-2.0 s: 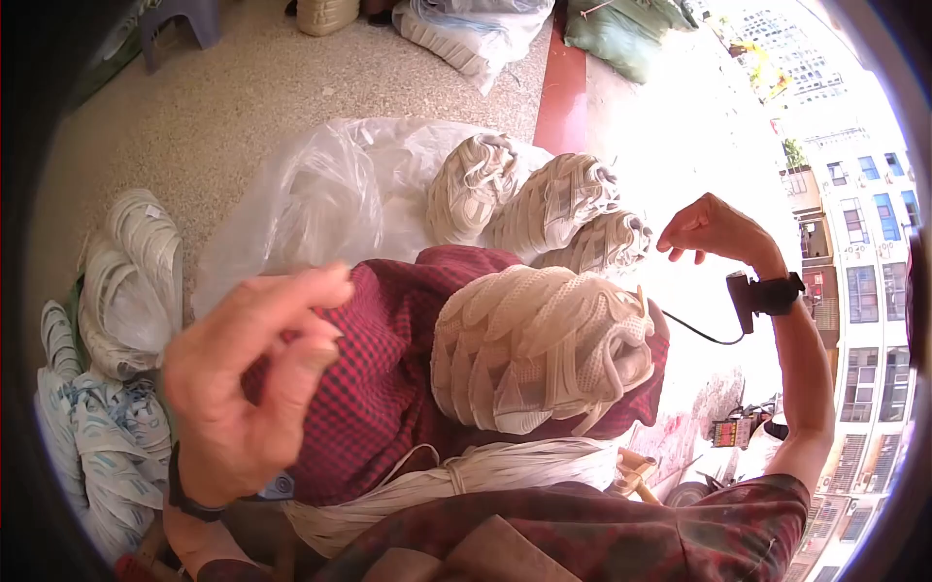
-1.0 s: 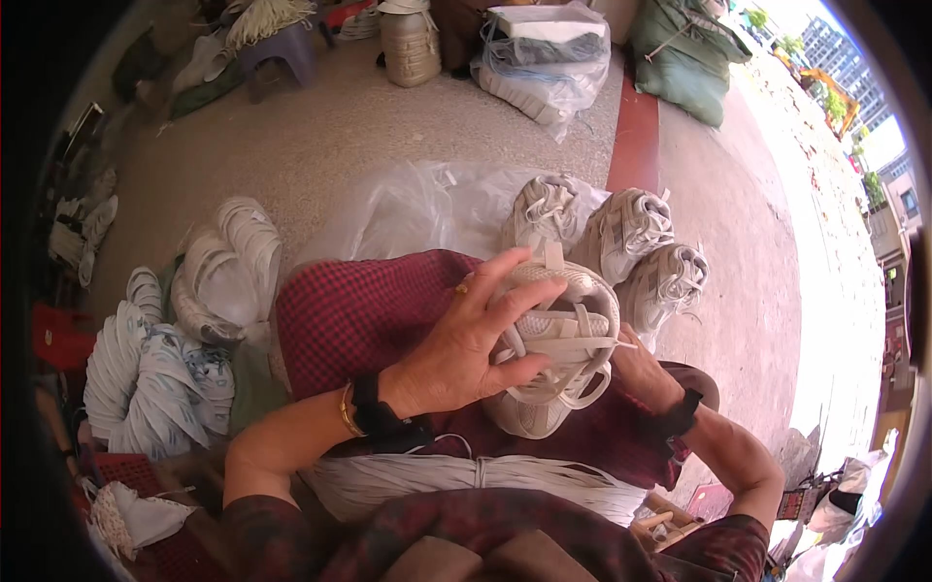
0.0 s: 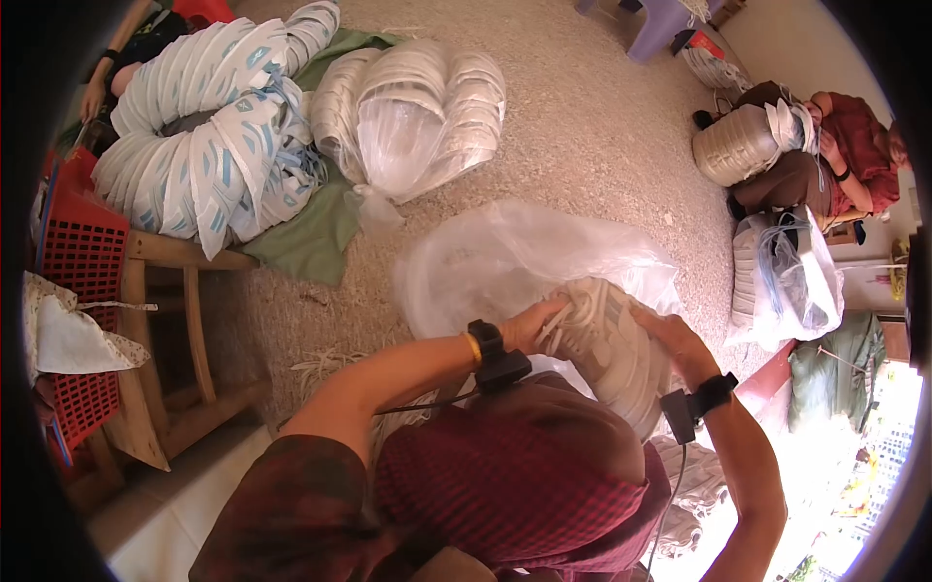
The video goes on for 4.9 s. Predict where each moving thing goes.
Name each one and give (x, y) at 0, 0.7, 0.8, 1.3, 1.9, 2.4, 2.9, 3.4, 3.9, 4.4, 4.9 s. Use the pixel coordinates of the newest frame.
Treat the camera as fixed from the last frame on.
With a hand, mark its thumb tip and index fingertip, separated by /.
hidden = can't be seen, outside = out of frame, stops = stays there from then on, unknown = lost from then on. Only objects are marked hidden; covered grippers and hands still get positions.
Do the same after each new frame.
stack of beige shoe uppers: (612, 349) (438, 268) (445, 266) (427, 270) stops
stack of beige shoe uppers: (668, 410) (668, 410) (668, 410) (674, 412) (668, 406) (646, 364) (510, 311) (509, 294) (511, 266) (585, 319) (608, 306)
large clear plastic bag: (502, 269) (502, 269) (502, 269) (502, 269) (502, 269) (502, 269) (502, 269) (502, 269) (496, 262) (604, 339) (595, 310)
left hand: (573, 292)/(594, 306) (435, 260)/(413, 233) (441, 257)/(416, 237) (659, 321)/(659, 304) (666, 391)/(692, 363) (585, 313)/(593, 278) (483, 335)/(490, 307) (514, 306)/(483, 257) (500, 259)/(496, 212) (586, 326)/(583, 285) (577, 279)/(594, 250)
right hand: (642, 312)/(630, 322) (471, 283)/(473, 293) (493, 277)/(496, 291) (713, 413)/(700, 398) (666, 409)/(655, 402) (682, 341)/(671, 325) (531, 290)/(541, 306) (518, 277)/(519, 267) (553, 283)/(549, 276) (737, 387)/(744, 391) (589, 304)/(581, 294)

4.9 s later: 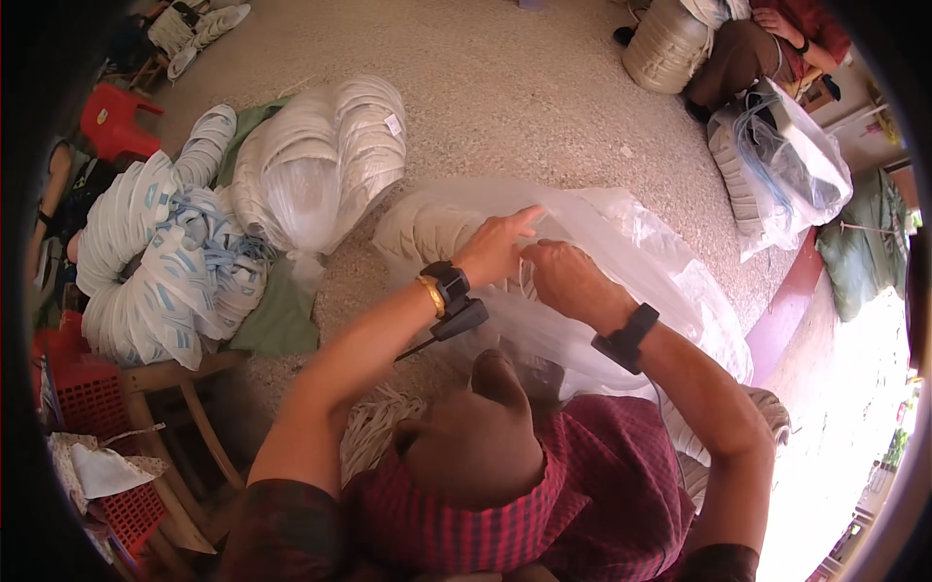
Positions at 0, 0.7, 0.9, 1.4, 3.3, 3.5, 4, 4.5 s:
stack of beige shoe uppers: (430, 240) (432, 239) hidden hidden (430, 321) stops
large clear plastic bag: (553, 276) (515, 242) (480, 195) (483, 147) (557, 304) (504, 257) (491, 268) (496, 250)
left hand: (525, 252)/(532, 214) (409, 130)/(407, 132) (390, 37)/(386, 37) (497, 201)/(533, 196) (541, 232)/(522, 220) (509, 365)/(496, 368) (448, 230)/(444, 198) (471, 252)/(460, 218)
right hand: (544, 273)/(532, 265) (404, 225)/(422, 191) (429, 266)/(435, 240) (434, 281)/(429, 265) (608, 303)/(603, 271) (546, 279)/(544, 267) (580, 271)/(580, 270) (539, 235)/(540, 221)

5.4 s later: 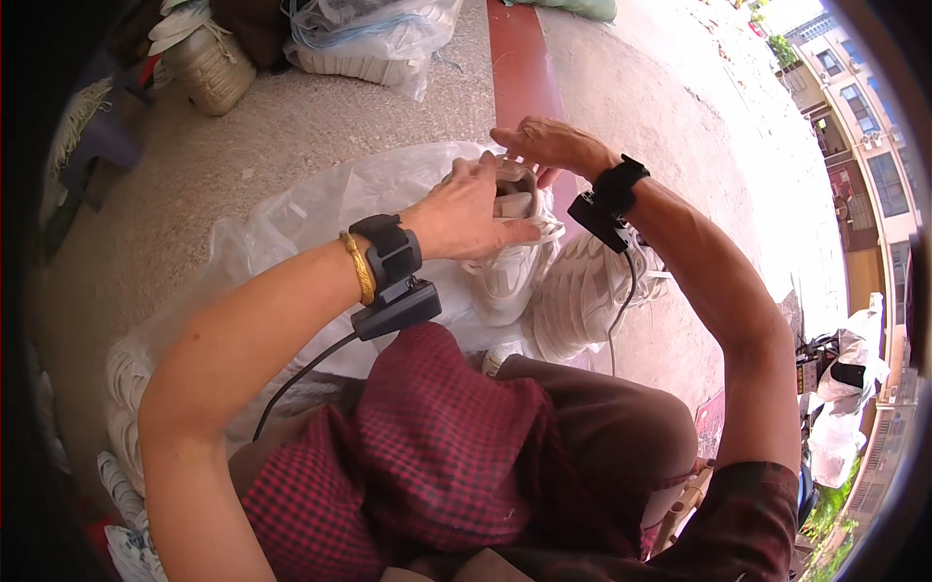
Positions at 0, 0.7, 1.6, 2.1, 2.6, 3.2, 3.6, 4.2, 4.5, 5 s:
stack of beige shoe uppers: (510, 244) (433, 269) (436, 253) (450, 234) (422, 267) (424, 261) (416, 257) (418, 248) (439, 226) (137, 222)
left hand: (527, 228)/(494, 167) (360, 246)/(341, 227) (455, 264)/(432, 252) (464, 230)/(447, 216) (444, 271)/(423, 250) (450, 270)/(423, 242) (438, 284)/(420, 268) (343, 230)/(314, 254) (350, 234)/(323, 253) (88, 316)/(117, 316)
right hand: (508, 146)/(508, 154) (511, 202)/(524, 234) (500, 265)/(484, 248) (489, 238)/(496, 220) (486, 259)/(482, 247) (482, 223)/(490, 244) (455, 245)/(456, 241) (431, 223)/(430, 228) (465, 221)/(465, 198) (87, 227)/(105, 207)

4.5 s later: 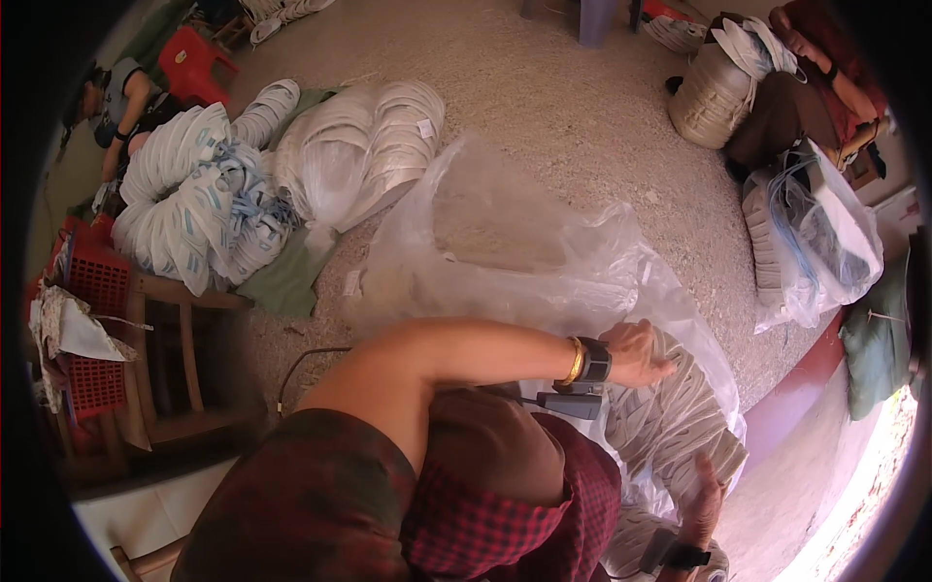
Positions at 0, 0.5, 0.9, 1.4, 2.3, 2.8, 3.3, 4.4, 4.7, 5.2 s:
stack of beige shoe uppers: (673, 415) (646, 135) (466, 277) (497, 247) (446, 243) (456, 272) (467, 275) (498, 212) stops
large clear plastic bag: (488, 255) (488, 255) (488, 255) (488, 255) (413, 306) (431, 316) (482, 247) (515, 223) (517, 248) (813, 376)
left hand: (671, 366)/(636, 333) (525, 73)/(518, 111) (406, 234)/(375, 252) (499, 216)/(508, 181) (421, 204)/(442, 187) (429, 218)/(453, 205) (461, 210)/(466, 210) (457, 129)/(487, 87) (462, 253)/(432, 258) (617, 208)/(612, 215)
right hand: (706, 460)/(712, 439) (718, 123)/(706, 122) (497, 222)/(501, 237) (448, 221)/(464, 211) (431, 344)/(436, 340) (551, 331)/(557, 301) (603, 167)/(597, 158) (710, 315)/(693, 279) (692, 351)/(675, 333) (805, 518)/(810, 495)

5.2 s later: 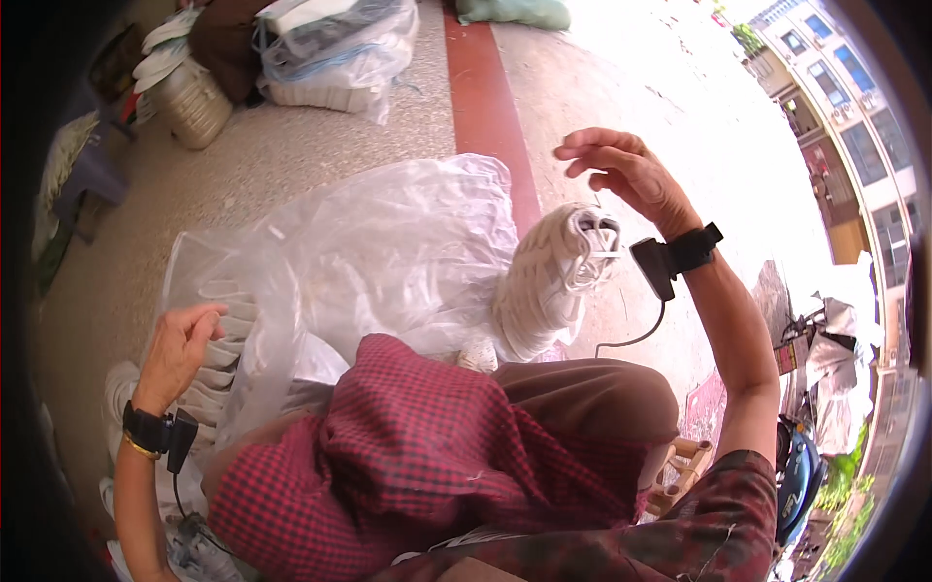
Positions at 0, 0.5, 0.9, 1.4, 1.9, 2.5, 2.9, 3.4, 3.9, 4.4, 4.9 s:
stack of beige shoe uppers: (553, 279) (525, 264) (444, 256) (273, 235) (260, 435) (258, 433) (263, 426) (237, 449) (253, 520) (253, 520) outside
large clear plastic bag: (240, 320) (240, 320) (240, 320) (240, 320) (240, 320) (240, 320) (276, 450) (245, 478) (255, 467) (198, 508) (193, 565)
left hand: (218, 314)/(228, 310) (537, 266)/(564, 210) (387, 186)/(362, 179) (193, 231)/(176, 220) (234, 460)/(239, 450) (292, 390)/(245, 344) (281, 371)/(239, 334) (291, 378)/(248, 337) (271, 444)/(227, 393) unknown
right hand: (596, 165)/(572, 155) (529, 288)/(520, 302) (506, 266)/(489, 280) (438, 144)/(445, 109) (239, 372)/(250, 347) (285, 350)/(261, 353) (401, 380)/(412, 371) (248, 307)/(265, 328) (392, 368)/(379, 349) (291, 170)/(314, 157) (387, 189)/(352, 132)

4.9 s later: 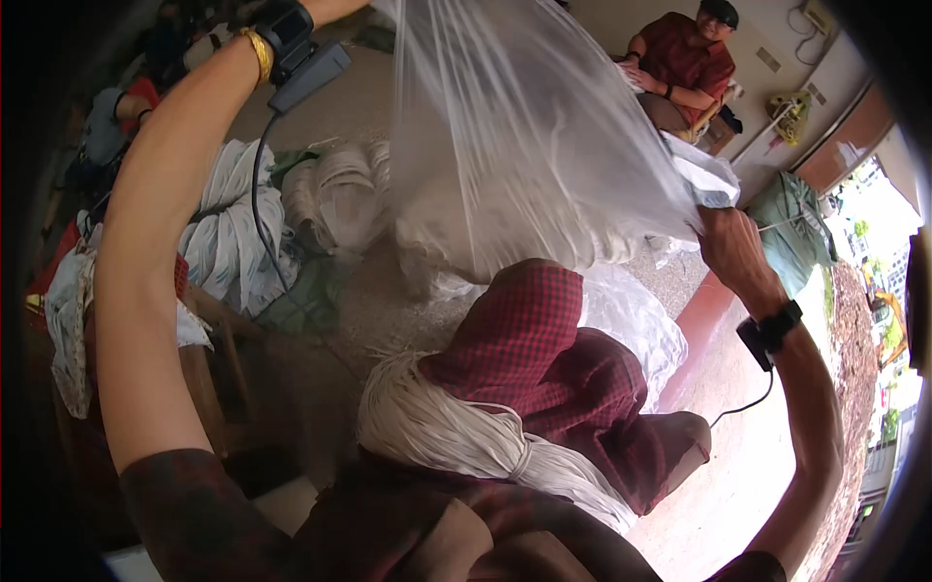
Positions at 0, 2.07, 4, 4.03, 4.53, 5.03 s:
stack of beige shoe uppers: (510, 240) hidden hidden hidden hidden (438, 228)
large clear plastic bag: (524, 167) (481, 200) (526, 170) (540, 180) (519, 222) (519, 208)
left hand: outside (478, 173)/(487, 191) (510, 169)/(518, 167) (517, 171)/(524, 169) (461, 269)/(457, 206) (511, 239)/(509, 234)
right hand: (721, 195)/(719, 186) (560, 291)/(565, 274) (538, 269)/(545, 205) (533, 269)/(539, 207) (514, 259)/(517, 223) (513, 243)/(510, 228)

